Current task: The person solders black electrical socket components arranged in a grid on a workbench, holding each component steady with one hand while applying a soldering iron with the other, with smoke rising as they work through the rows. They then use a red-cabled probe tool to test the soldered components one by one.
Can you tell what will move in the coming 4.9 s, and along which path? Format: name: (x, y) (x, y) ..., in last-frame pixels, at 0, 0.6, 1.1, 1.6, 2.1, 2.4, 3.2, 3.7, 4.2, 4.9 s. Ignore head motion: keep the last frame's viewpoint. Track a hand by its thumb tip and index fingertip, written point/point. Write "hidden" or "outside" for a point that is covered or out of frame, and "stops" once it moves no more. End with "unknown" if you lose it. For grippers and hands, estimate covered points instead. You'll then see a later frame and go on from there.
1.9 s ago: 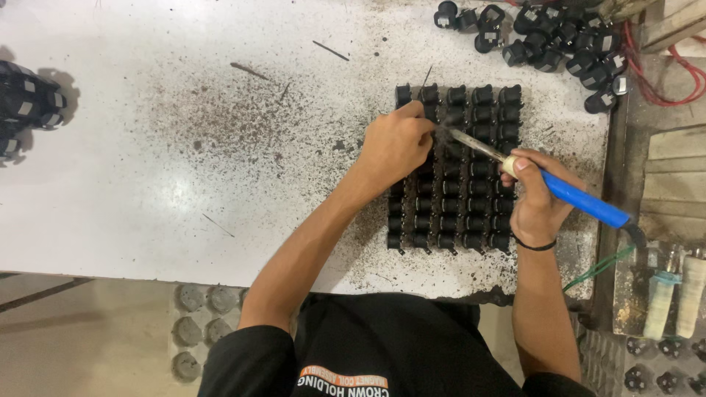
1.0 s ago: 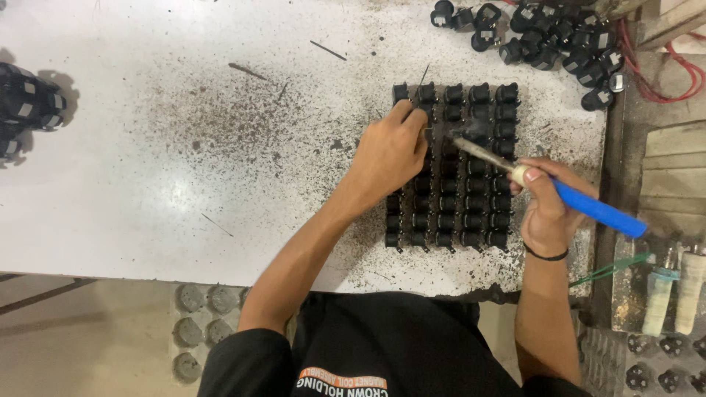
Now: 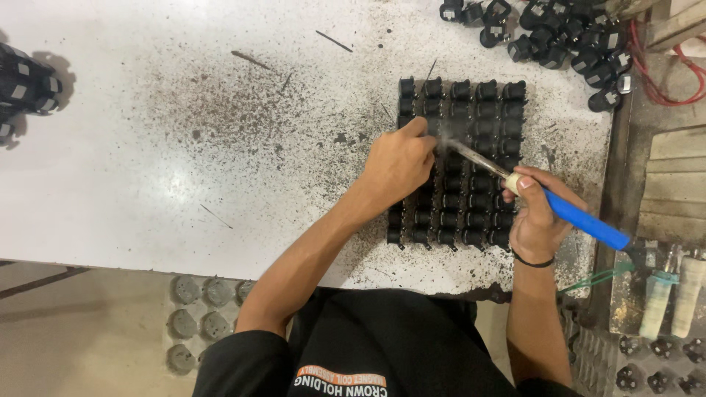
blue-handled soldering iron: (537, 194) (530, 193) (530, 219) (532, 216) (529, 219) (530, 221) (532, 233) (533, 239) (526, 241) (520, 262)
left hand: (426, 154)/(428, 149) (429, 142)/(430, 138) (421, 167)/(429, 160) (421, 169)/(428, 164) (421, 166)/(431, 161) (427, 162)/(430, 158) (421, 184)/(433, 178) (423, 190)/(427, 184) (418, 185)/(426, 179) (416, 203)/(429, 193)
right hand: (529, 179)/(521, 169) (518, 181)/(512, 168) (514, 206)/(513, 194) (520, 202)/(514, 191) (518, 206)/(515, 192) (512, 208)/(511, 193) (521, 219)/(513, 207) (523, 226)/(515, 214) (517, 227)/(512, 214) (508, 250)/(506, 237)

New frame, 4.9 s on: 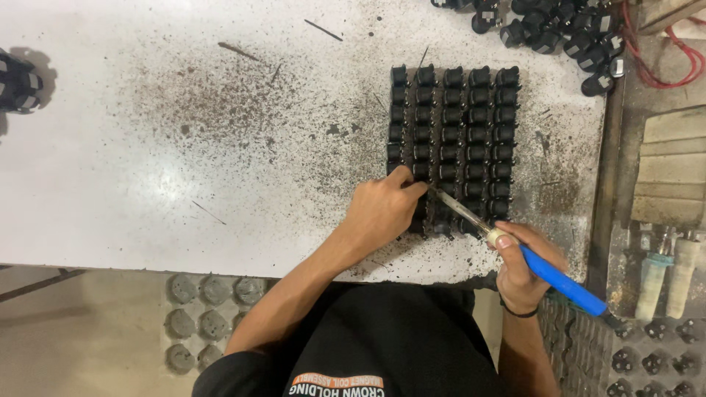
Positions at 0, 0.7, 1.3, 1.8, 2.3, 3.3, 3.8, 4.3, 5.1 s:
blue-handled soldering iron: (516, 249) (523, 247) (527, 250) (525, 271) (517, 270) (515, 280) (520, 298) (511, 300) (516, 293)
left hand: (411, 194)/(424, 183) (416, 198)/(419, 193) (418, 189)/(422, 184) (411, 203)/(415, 192) (413, 221)/(424, 208) (410, 213)/(420, 203) (408, 237)/(417, 222) stops
right hand: (504, 238)/(502, 225) (511, 237)/(506, 223) (515, 236)/(509, 222) (515, 259)/(513, 245) (508, 259)/(502, 243) (498, 262)/(498, 247) (509, 284)/(508, 266) (499, 284)/(496, 269) (508, 279)/(500, 264)

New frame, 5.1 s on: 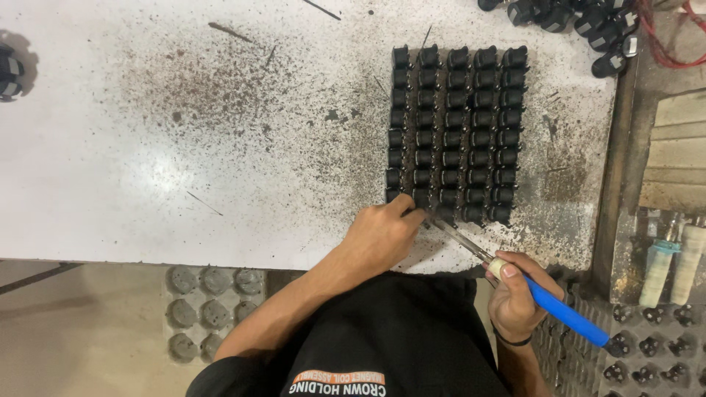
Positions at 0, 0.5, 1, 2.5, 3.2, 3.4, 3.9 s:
blue-handled soldering iron: (518, 280) (518, 286) (514, 288) (540, 294) stops
left hand: (407, 226)/(421, 212) (407, 226)/(420, 212) (406, 224)/(417, 214) (433, 233)/(446, 217) (450, 249)/(442, 223) (437, 238)/(440, 221) (436, 233)/(441, 219)
right hand: (511, 267)/(502, 252) (508, 273)/(504, 256) (502, 279)/(499, 260) (529, 276)/(523, 267) (536, 275)/(528, 267) (539, 275)/(533, 265) (527, 271)/(522, 264)

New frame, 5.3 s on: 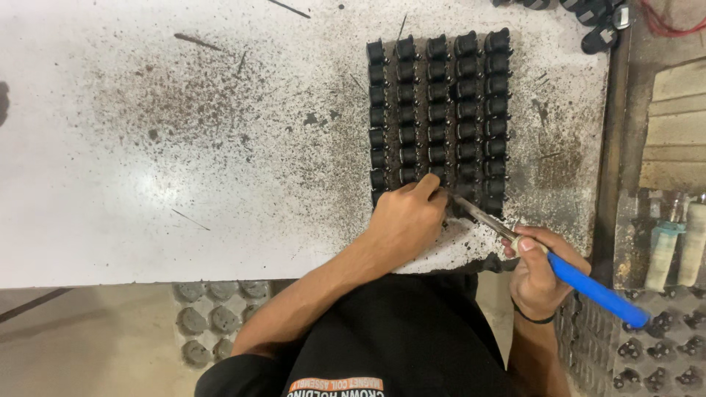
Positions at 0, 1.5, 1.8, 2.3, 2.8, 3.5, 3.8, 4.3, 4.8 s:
blue-handled soldering iron: (545, 258) (547, 237) (549, 232) (549, 228) (554, 226) (547, 216) (541, 213) (549, 209) (553, 202)
left hand: (433, 211)/(434, 203) (424, 185)/(439, 160) (428, 185)/(435, 174) (427, 187)/(441, 175) (427, 179)/(436, 173) (444, 143)/(460, 129) (422, 168)/(435, 151) (427, 166)/(434, 158) (429, 166)/(435, 158)
right hand: (531, 240)/(522, 233) (535, 223)/(537, 214) (534, 216)/(527, 207) (536, 213)/(527, 209) (541, 214)/(530, 208) (532, 198)/(523, 191) (521, 196)/(518, 186) (533, 191)/(525, 187) (538, 189)/(530, 183)

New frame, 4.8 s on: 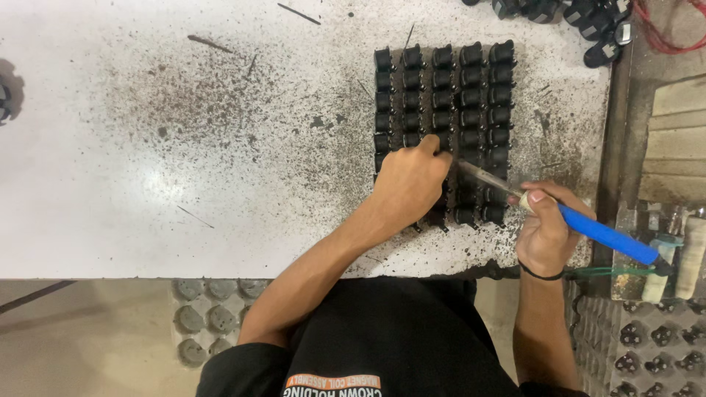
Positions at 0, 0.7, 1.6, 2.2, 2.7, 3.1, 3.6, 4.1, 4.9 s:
blue-handled soldering iron: (553, 212) (549, 216) (544, 198) (542, 191) (542, 191) (544, 192) (552, 191) (540, 177) (544, 172)
left hand: (431, 172)/(438, 164) (433, 164)/(438, 160) (436, 122)/(458, 95) (429, 148)/(435, 144) (430, 148)/(438, 143) (430, 146)/(437, 141) (430, 146)/(440, 134) (440, 100)/(460, 77) (431, 125)/(437, 122)
right hand: (539, 199)/(530, 192) (537, 198)/(528, 194) (532, 183)/(529, 172) (532, 178)/(521, 171) (535, 177)/(526, 172) (534, 177)/(524, 171) (539, 177)/(530, 168) (534, 162)/(533, 151) (533, 155)/(527, 146)

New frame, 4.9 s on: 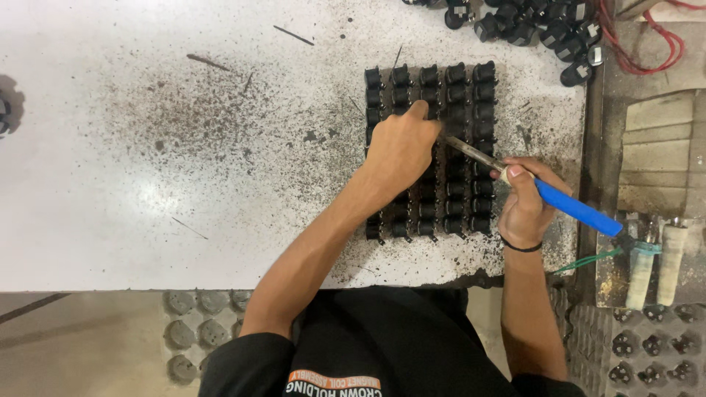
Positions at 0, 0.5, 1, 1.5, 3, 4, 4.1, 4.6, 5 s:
blue-handled soldering iron: (529, 184) (530, 184) (533, 183) (533, 168) (534, 163) (522, 144) (523, 145) (528, 140) (528, 141)
left hand: (421, 139)/(427, 136) (424, 142)/(430, 138) (423, 139)/(431, 130) (437, 69)/(463, 42) (421, 121)/(425, 120) (411, 102)/(425, 91) (414, 101)/(424, 96) (420, 99)/(422, 99) (425, 96)/(430, 97)
right hand: (518, 168)/(512, 159) (520, 168)/(514, 161) (518, 171)/(510, 160) (522, 151)/(518, 141) (527, 144)/(522, 139) (506, 126)/(505, 116) (506, 127)/(505, 116) (514, 119)/(507, 113) (517, 119)/(512, 115)

